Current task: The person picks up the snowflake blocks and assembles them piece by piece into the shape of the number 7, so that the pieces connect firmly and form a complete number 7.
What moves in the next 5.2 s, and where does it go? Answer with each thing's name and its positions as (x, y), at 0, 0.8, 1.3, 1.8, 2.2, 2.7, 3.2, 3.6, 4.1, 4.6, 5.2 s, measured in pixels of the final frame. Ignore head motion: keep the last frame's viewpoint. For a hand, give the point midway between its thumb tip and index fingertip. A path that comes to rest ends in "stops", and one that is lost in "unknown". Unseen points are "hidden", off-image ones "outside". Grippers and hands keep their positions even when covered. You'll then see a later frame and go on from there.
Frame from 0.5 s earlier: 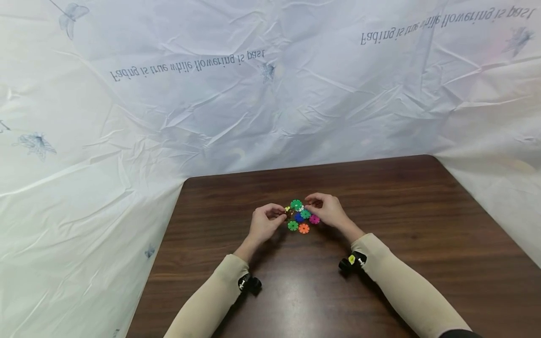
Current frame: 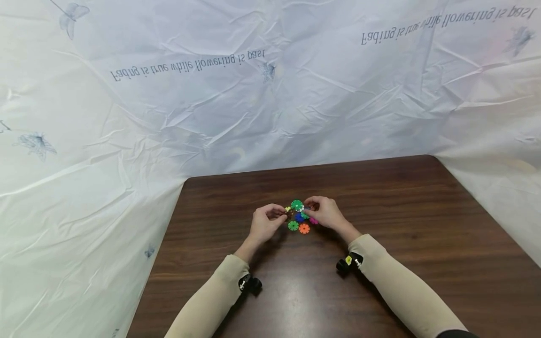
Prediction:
mint green snowflake block: (305, 214) (305, 213) (305, 214) (305, 213) (305, 210) (303, 205) (304, 201) (304, 200) (303, 200) (298, 194) (308, 208)
right hand: (306, 209) (305, 213) (305, 214) (304, 214) (307, 207) (306, 202) (308, 200) (308, 197) (307, 196) (303, 193) (309, 203)

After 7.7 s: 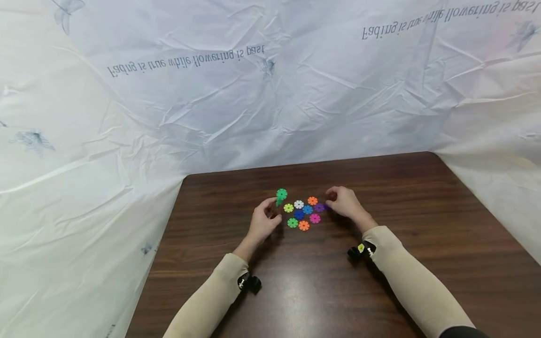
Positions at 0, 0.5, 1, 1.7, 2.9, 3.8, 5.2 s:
green snowflake block: (279, 201) (284, 201) (286, 204) (287, 207) (290, 211) (287, 210) hidden
mint green snowflake block: (281, 194) (287, 195) (291, 200) (292, 204) (296, 207) (293, 207) (294, 215)
purple snowflake block: (327, 205) (326, 204) (327, 204) (321, 200) (307, 200) (301, 200) (297, 206)
left hand: (282, 209) (286, 210) (289, 211) (290, 213) (295, 212) (294, 211) (295, 218)
right hand: (329, 198) (330, 203) (330, 205) (324, 200) (311, 198) (307, 198) (300, 206)

